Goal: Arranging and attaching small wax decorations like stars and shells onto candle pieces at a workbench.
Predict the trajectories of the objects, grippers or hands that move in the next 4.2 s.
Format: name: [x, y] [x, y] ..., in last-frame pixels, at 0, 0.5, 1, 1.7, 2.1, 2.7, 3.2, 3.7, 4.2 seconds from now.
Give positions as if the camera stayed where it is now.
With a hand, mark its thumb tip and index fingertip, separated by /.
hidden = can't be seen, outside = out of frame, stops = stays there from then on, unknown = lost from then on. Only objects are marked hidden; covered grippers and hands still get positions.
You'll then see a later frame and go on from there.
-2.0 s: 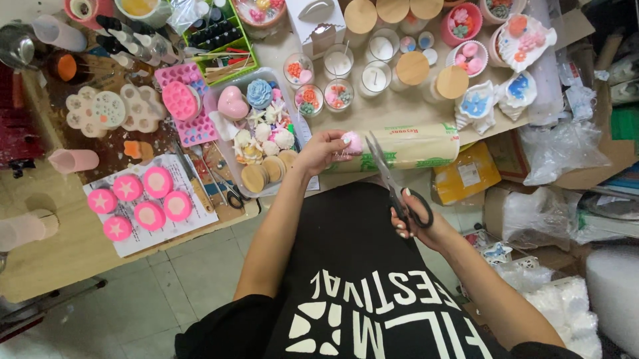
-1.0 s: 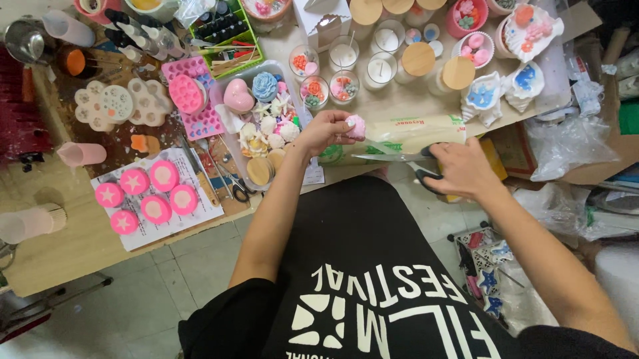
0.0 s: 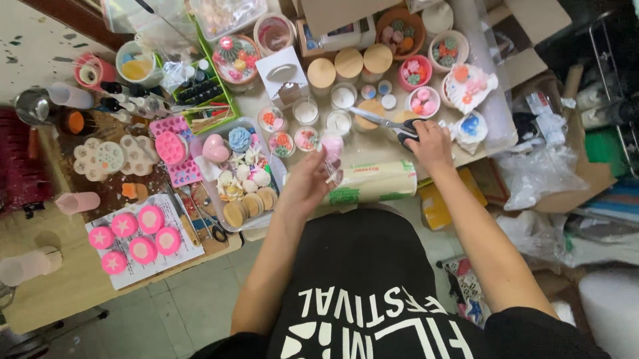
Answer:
pink wax shell in cling film: [332, 146] [352, 144] [375, 159] [388, 197] [385, 201] [381, 180] [381, 183] [378, 184] [373, 175]
left hand: [319, 150]/[326, 150] [341, 147]/[349, 141] [360, 160]/[375, 149] [376, 189]/[389, 184] [375, 192]/[395, 189] [376, 185]/[380, 172] [378, 188]/[385, 175] [380, 194]/[384, 157] [378, 188]/[375, 146]
right hand: [407, 142]/[415, 125] [406, 133]/[389, 122] [396, 149]/[394, 148] [379, 187]/[391, 171] [389, 192]/[398, 166] [406, 175]/[406, 173] [389, 159]/[387, 162] [384, 171]/[377, 153] [390, 178]/[386, 169]

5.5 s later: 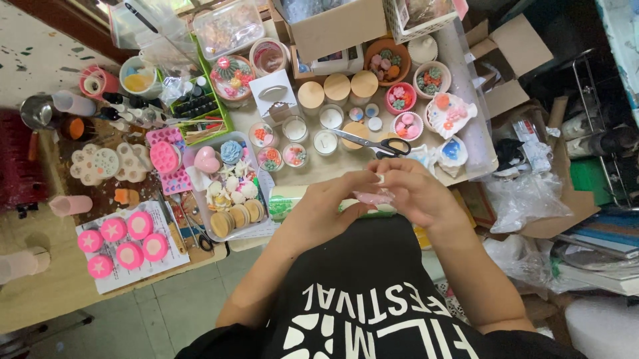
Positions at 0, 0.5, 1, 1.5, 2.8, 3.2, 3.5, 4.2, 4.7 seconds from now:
pink wax shell in cling film: [373, 197] [356, 187] [356, 184] [363, 184] [357, 174] [365, 179] [365, 166] [355, 162] [327, 101]
left hand: [368, 210]/[374, 178] [358, 199]/[357, 175] [356, 197]/[354, 173] [360, 197]/[367, 175] [346, 169]/[354, 162] [351, 180]/[361, 174] [349, 170]/[360, 162] [345, 162]/[354, 160] [326, 100]/[324, 97]
right hand: [388, 178]/[386, 177] [386, 168]/[368, 163] [373, 192]/[383, 185] [373, 164]/[372, 168] [357, 191]/[361, 159] [376, 192]/[364, 159] [378, 179]/[376, 151] [382, 164]/[378, 153] [424, 197]/[422, 188]

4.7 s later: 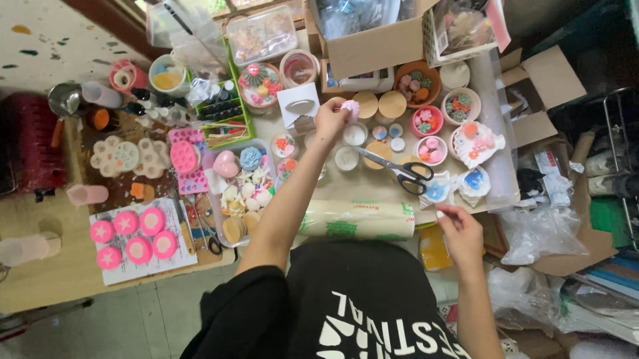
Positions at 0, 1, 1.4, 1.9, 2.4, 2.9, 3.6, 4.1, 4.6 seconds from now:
roll of cling film with green print: [351, 218] [350, 209] [349, 211] [331, 221] stops
left hand: [349, 110]/[348, 107] [267, 192]/[263, 191] [278, 217]/[274, 213] [219, 208]/[215, 203] [212, 203]/[213, 197] [222, 191]/[224, 183] [226, 190]/[226, 182] [227, 196]/[228, 186] [221, 201]/[226, 194]
right hand: [441, 217]/[440, 208] [407, 210]/[414, 196] [408, 203]/[413, 197] [352, 217]/[356, 199] [358, 198]/[361, 196] [354, 217]/[353, 209] stops

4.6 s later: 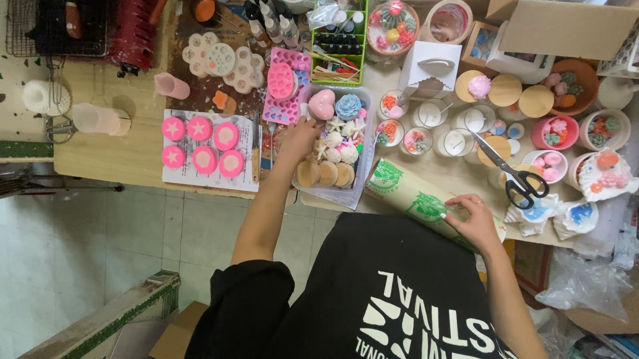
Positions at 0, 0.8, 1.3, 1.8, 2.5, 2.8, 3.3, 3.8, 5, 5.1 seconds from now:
cream wax scallop shell: hidden hidden [332, 147] [327, 145] [333, 144] [333, 142] [331, 140] [390, 123] [316, 140] [319, 136]
white wax starfish: hidden hidden hidden hidden [315, 159] [313, 156] [312, 153] [366, 137] [297, 157] [301, 153]
cream wax scallop shell: hidden hidden hidden hidden hidden hidden [352, 130] [375, 149] [311, 165] [314, 162]
left hand: [309, 144]/[316, 139] [313, 138]/[315, 129] [318, 137]/[330, 137] [303, 136]/[328, 138] [305, 141]/[330, 137] [297, 139]/[328, 135] [294, 135]/[327, 133] [346, 116]/[386, 116] [277, 142]/[313, 132] [278, 137]/[318, 129]
right hand: [446, 217]/[448, 205] [389, 173]/[390, 166] [363, 124]/[366, 119] [364, 125]/[367, 125] [352, 138]/[362, 121] [354, 141]/[361, 122] [352, 143]/[362, 125] [373, 157]/[384, 138] [355, 128]/[352, 122] [355, 129]/[353, 123]

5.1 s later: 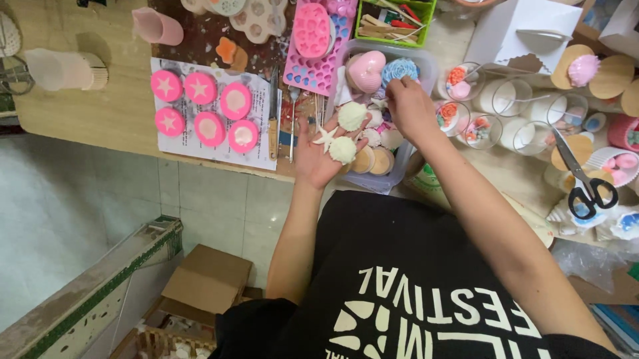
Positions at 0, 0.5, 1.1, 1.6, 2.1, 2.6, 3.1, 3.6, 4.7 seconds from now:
cream wax scallop shell: [351, 116] [342, 109] [391, 118] [437, 133] [440, 141] [297, 83] [302, 89] [336, 90] [488, 163]
white wax starfish: [326, 138] [317, 132] [361, 136] [403, 145] [407, 150] [278, 114] [286, 118] [315, 117] [451, 161]
cream wax scallop shell: [342, 150] [335, 144] [375, 153] [410, 164] [412, 169] [298, 126] [304, 129] [332, 131] [448, 183]
cream wax starfish: hidden [381, 100] [405, 138] [440, 158] [443, 166] [320, 102] [325, 106] [356, 109] [478, 190]
pinkish-white wax scallop shell: hidden hidden hidden hidden hidden hidden hidden [393, 131] [509, 188]
left hand: [296, 114]/[349, 104] [291, 112]/[342, 101] [338, 108]/[390, 106] [395, 114]/[440, 123] [400, 118]/[447, 133] [252, 97]/[296, 75] [260, 101]/[302, 82] [291, 94]/[335, 82] [458, 131]/[494, 157]
right hand: [393, 100]/[391, 92] [389, 102]/[387, 95] [421, 144]/[416, 137] [451, 166]/[450, 159] [479, 174]/[466, 171] [388, 138]/[385, 124] [382, 135]/[376, 122] [392, 140]/[396, 124] [528, 198]/[527, 190]

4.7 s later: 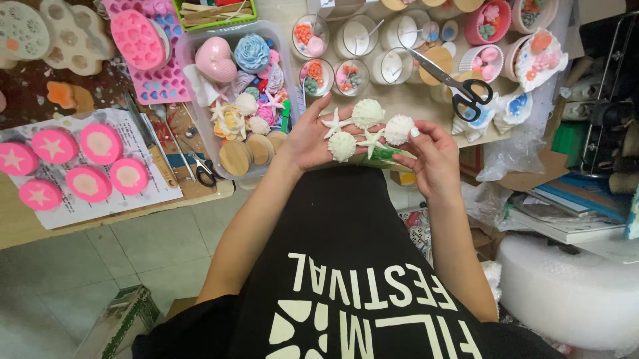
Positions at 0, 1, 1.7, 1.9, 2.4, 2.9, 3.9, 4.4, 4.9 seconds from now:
cream wax scallop shell: [367, 114] [365, 116] [367, 120] [366, 123] [364, 122] [370, 122] [352, 123] [250, 109] [251, 103]
white wax starfish: [335, 124] [333, 127] [337, 131] [335, 135] [334, 134] [338, 133] [323, 138] [238, 133] [243, 132]
cream wax scallop shell: [341, 146] [337, 150] [341, 154] [339, 158] [338, 158] [341, 157] [327, 161] [253, 148] [261, 144]
cream wax starfish: [371, 142] [366, 144] [370, 149] [368, 152] [367, 150] [370, 150] [356, 151] [268, 126] [272, 117]
pinkish-white wax scallop shell: [398, 130] [392, 132] [392, 137] [388, 140] [387, 139] [393, 139] [379, 142] [273, 102] [258, 100]
left hand: [328, 93]/[371, 106] [328, 98]/[367, 110] [332, 104]/[370, 115] [335, 108]/[370, 119] [332, 108]/[369, 120] [325, 99]/[371, 121] [311, 107]/[356, 122] [227, 115]/[259, 104] [233, 112]/[260, 96]
right hand: [416, 133]/[414, 126] [415, 136]/[405, 124] [411, 138]/[410, 127] [410, 139]/[409, 129] [410, 140]/[410, 129] [415, 140]/[413, 130] [398, 141]/[396, 131] [286, 101]/[280, 89] [287, 101]/[281, 99]

